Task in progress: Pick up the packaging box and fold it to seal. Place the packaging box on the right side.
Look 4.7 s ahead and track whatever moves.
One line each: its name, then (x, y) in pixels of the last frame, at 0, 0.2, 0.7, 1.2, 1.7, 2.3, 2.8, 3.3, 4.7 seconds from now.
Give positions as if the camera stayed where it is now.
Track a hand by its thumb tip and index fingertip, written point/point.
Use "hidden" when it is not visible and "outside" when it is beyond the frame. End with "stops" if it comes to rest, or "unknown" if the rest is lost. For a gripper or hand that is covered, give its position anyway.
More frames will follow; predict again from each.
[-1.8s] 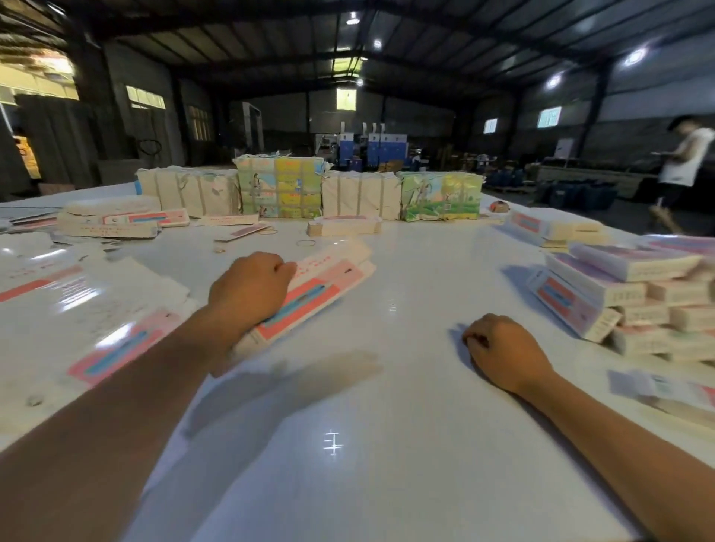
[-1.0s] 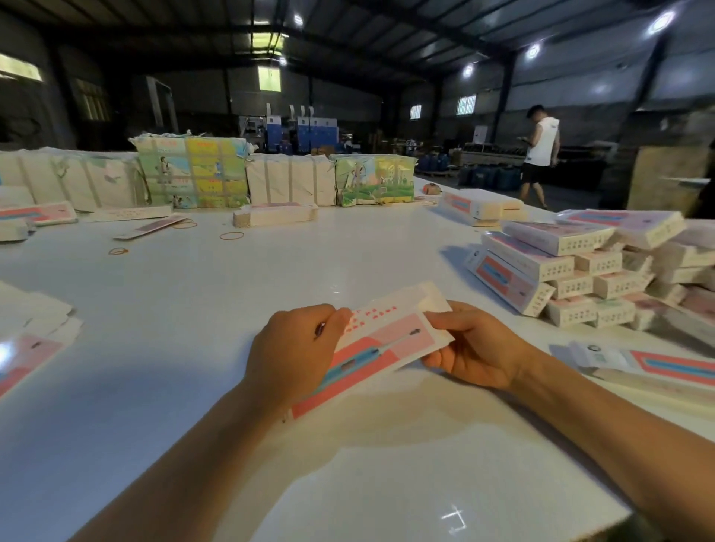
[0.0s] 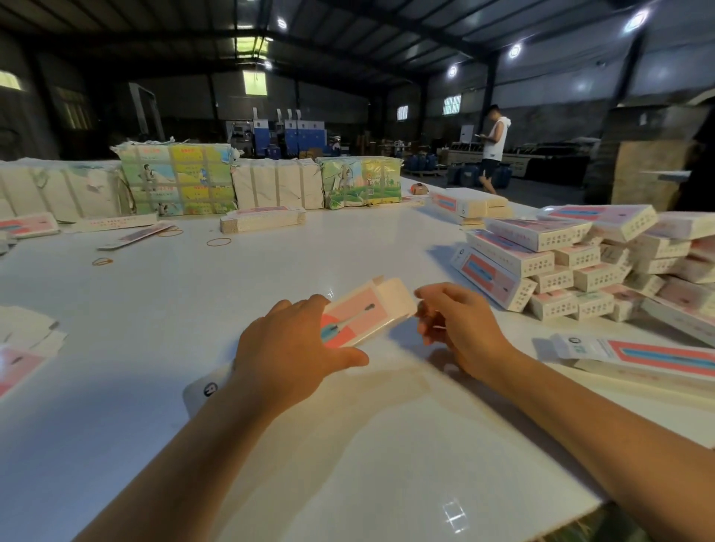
pink and white toothbrush box: (324, 333) (323, 333) (336, 343) (338, 339) (347, 337) (341, 343) (343, 343) (356, 343) (529, 128)
left hand: (369, 347)/(331, 307) (366, 345)/(327, 313) (381, 352)/(340, 314) (382, 345)/(342, 313) (397, 344)/(364, 300) (389, 348)/(350, 313) (377, 365)/(347, 318) (396, 336)/(358, 289) (400, 377)/(381, 364)
right hand: (420, 294)/(411, 300) (411, 300)/(398, 311) (391, 315)/(382, 293) (392, 309)/(376, 303) (392, 301)/(389, 279) (404, 296)/(388, 274) (407, 300)/(391, 273) (396, 299)/(395, 265) (539, 182)/(550, 164)

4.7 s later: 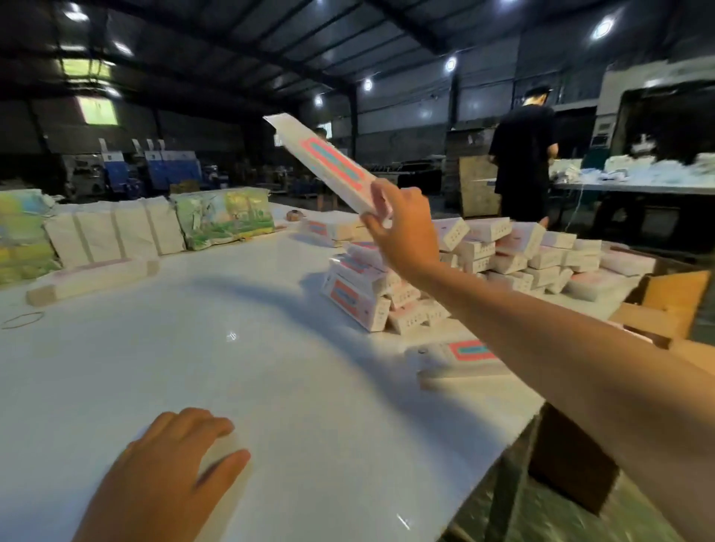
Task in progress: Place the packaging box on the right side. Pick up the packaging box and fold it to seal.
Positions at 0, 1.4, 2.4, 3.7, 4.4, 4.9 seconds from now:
pink and white toothbrush box: (333, 165) hidden hidden (389, 238) stops
pink and white toothbrush box: outside outside outside (127, 476) (139, 440) (131, 436)
left hand: (242, 454)/(233, 435) (73, 426)/(67, 412) outside (155, 389)/(141, 434) (223, 426)/(177, 380) (226, 405)/(162, 376)
right hand: (364, 210)/(370, 194) (266, 394)/(261, 407) (260, 385)/(271, 401) (243, 389)/(224, 392) (257, 371)/(241, 377) (247, 362)/(230, 368)

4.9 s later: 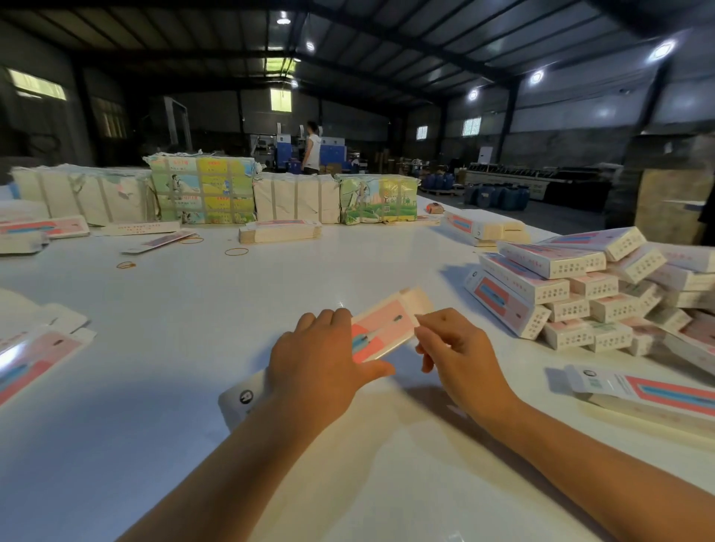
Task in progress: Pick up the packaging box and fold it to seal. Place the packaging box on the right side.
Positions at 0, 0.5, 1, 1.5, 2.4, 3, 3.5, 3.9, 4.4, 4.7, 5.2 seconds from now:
pink and white toothbrush box: (346, 349) (354, 358) (356, 362) (362, 355) (349, 364) (353, 367) (344, 363) (344, 361) (352, 367) (483, 207) (684, 234)
left hand: (394, 354)/(346, 316) (399, 369)/(357, 323) (399, 366)/(358, 325) (414, 363)/(367, 321) (403, 368)/(366, 317) (409, 367)/(371, 315) (395, 355)/(353, 311) (391, 357)/(352, 312) (402, 385)/(373, 316) (430, 385)/(400, 378) (411, 392)/(398, 389)
right hand: (416, 325)/(403, 325) (415, 329)/(418, 289) (414, 332)/(397, 332) (423, 320)/(404, 319) (431, 321)/(403, 326) (419, 327)/(407, 302) (411, 338)/(430, 364) (406, 338)/(410, 348) (387, 380)/(383, 319) (493, 252)/(510, 218) (669, 252)/(682, 233)

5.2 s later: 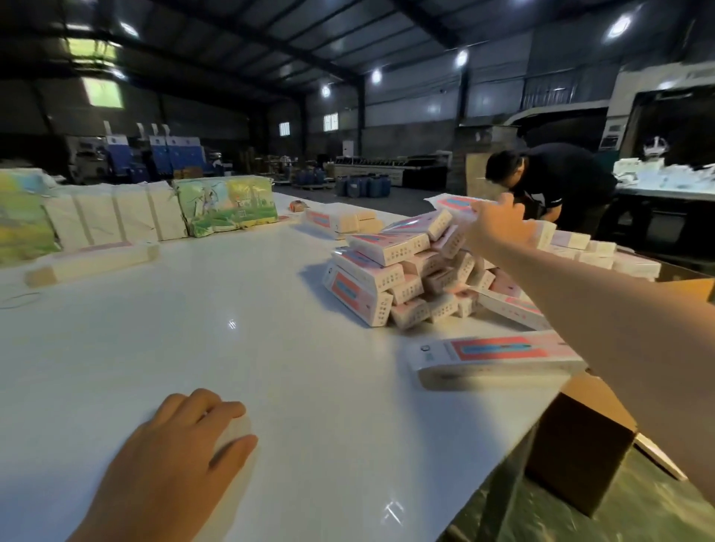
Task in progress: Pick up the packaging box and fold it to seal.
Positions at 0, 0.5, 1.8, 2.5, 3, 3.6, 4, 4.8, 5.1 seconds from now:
pink and white toothbrush box: (475, 210) (464, 229) stops
left hand: (246, 438)/(243, 431) (247, 432)/(248, 404) outside (89, 408)/(73, 462) (109, 393)/(92, 447) (212, 439)/(167, 361) (201, 431)/(162, 366) (197, 424)/(153, 394) (195, 443)/(159, 395)
right hand: (470, 226)/(477, 208) (251, 365)/(240, 367) (254, 390)/(248, 404) (257, 387)/(251, 389) (230, 371)/(197, 374) (240, 369)/(225, 372) (252, 365)/(236, 375) (251, 354)/(242, 320) (251, 357)/(229, 357)

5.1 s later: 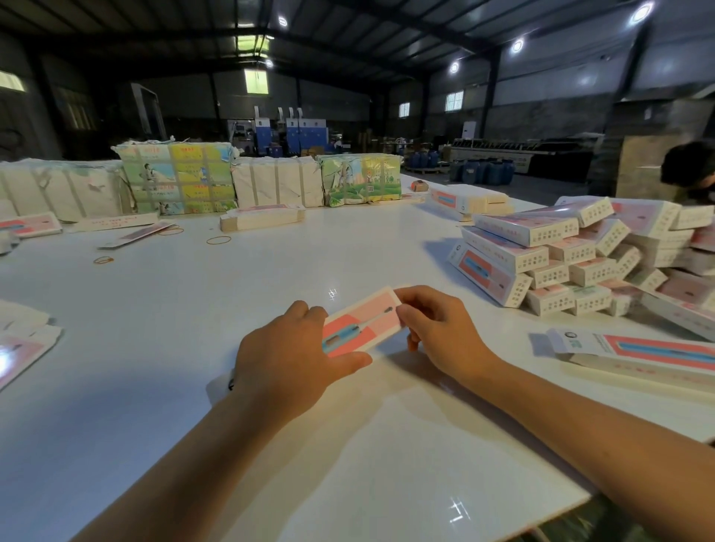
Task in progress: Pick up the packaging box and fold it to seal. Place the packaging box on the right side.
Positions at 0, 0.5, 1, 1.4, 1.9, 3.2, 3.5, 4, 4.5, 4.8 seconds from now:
pink and white toothbrush box: (326, 340) (329, 333) (338, 345) (336, 341) (337, 343) (318, 326) (324, 344) (597, 107) (639, 160) (668, 196)
left hand: (367, 355)/(331, 318) (373, 347)/(335, 310) (380, 359)/(338, 325) (379, 364)/(339, 316) (382, 369)/(344, 315) (357, 341)/(319, 306) (365, 348)/(322, 314) (359, 370)/(366, 363) (368, 367)/(360, 366) (366, 359)/(363, 344)
right hand: (402, 304)/(386, 299) (398, 285)/(426, 245) (391, 298)/(374, 293) (410, 286)/(390, 278) (420, 294)/(396, 274) (380, 312)/(385, 262) (385, 345)/(368, 285) (620, 149)/(642, 127) (677, 170)/(697, 129) (404, 294)/(386, 294)

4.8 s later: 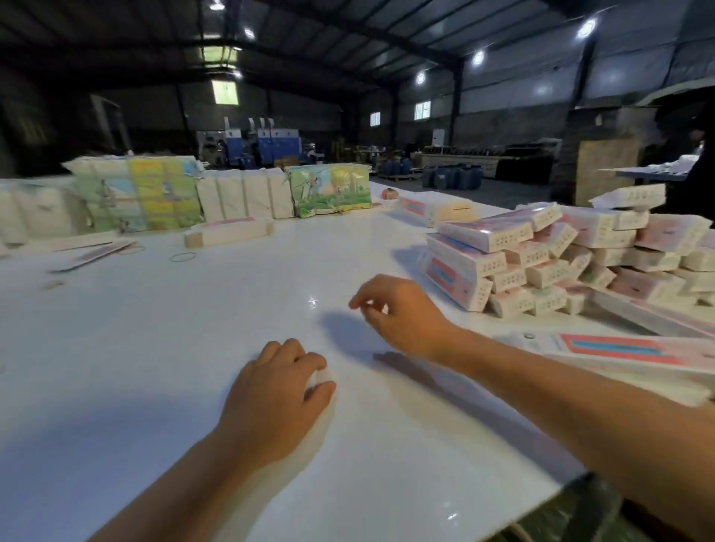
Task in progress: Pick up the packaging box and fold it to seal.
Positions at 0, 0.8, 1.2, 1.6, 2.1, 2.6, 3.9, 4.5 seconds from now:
pink and white toothbrush box: hidden outside outside (99, 316) (295, 351) (300, 344) (296, 349) (300, 351)
left hand: (330, 374)/(329, 358) outside outside (176, 303)/(125, 269) (328, 358)/(308, 305) (353, 352)/(307, 294) (342, 353)/(294, 322) (351, 353)/(303, 327)
right hand: (367, 305)/(351, 305) (357, 346)/(353, 356) (358, 344)/(350, 352) (350, 337)/(347, 347) (380, 299)/(358, 308) (368, 306)/(343, 301) (364, 309)/(368, 272) (363, 304)/(361, 313)

